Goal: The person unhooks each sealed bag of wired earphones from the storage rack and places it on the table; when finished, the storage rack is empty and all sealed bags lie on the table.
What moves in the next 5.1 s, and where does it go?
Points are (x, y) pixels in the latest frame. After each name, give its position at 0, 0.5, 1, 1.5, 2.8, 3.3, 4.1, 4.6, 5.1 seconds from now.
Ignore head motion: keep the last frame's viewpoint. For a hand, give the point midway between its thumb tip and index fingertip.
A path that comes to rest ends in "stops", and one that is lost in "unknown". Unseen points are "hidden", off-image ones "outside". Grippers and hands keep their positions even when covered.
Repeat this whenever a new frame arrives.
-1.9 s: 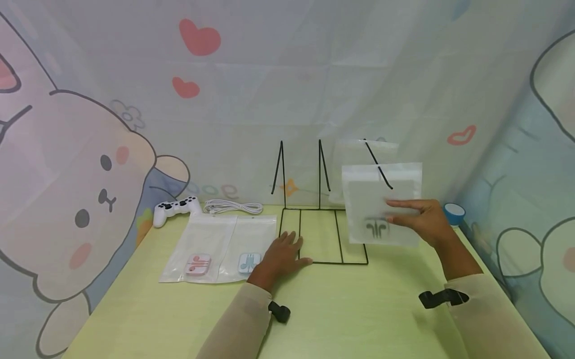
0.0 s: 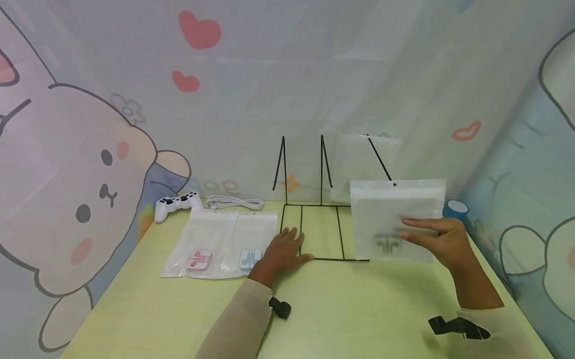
sealed bag with black earphones: (397, 220) (394, 229) (401, 232) (407, 236) (406, 243) (403, 246) stops
right hand: (393, 226) (393, 232) (397, 228) (402, 230) (400, 234) (398, 237) (404, 223) (389, 207) (378, 193)

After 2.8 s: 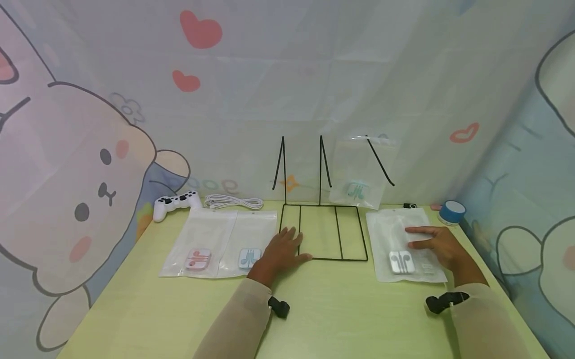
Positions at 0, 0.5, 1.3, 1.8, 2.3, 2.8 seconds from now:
right hand: (398, 234) (396, 238) (402, 223) (388, 207) (377, 193) (371, 185)

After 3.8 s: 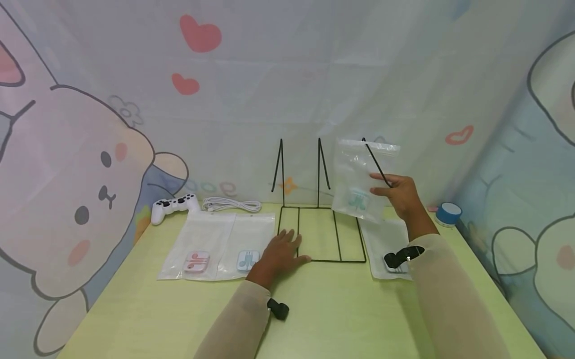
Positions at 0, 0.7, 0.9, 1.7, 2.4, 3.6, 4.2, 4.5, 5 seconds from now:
sealed bag with teal earphones: (365, 182) (378, 185) (380, 187) (384, 200) (389, 211) (389, 221) (390, 229) (394, 231) (413, 239)
right hand: (364, 183) (377, 185) (380, 187) (385, 198) (390, 207) (391, 218) (390, 222) (394, 223) (408, 229)

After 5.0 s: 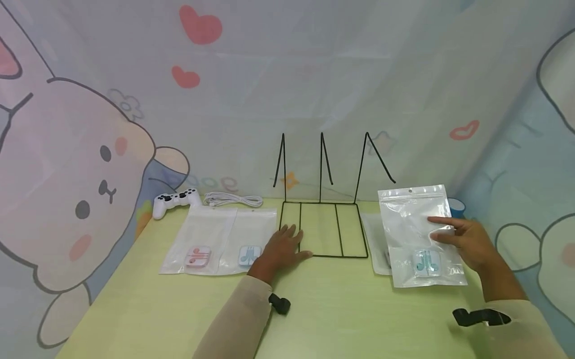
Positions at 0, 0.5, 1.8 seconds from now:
sealed bag with teal earphones: (420, 236) (437, 245) (449, 255)
right hand: (416, 226) (430, 233) (444, 240)

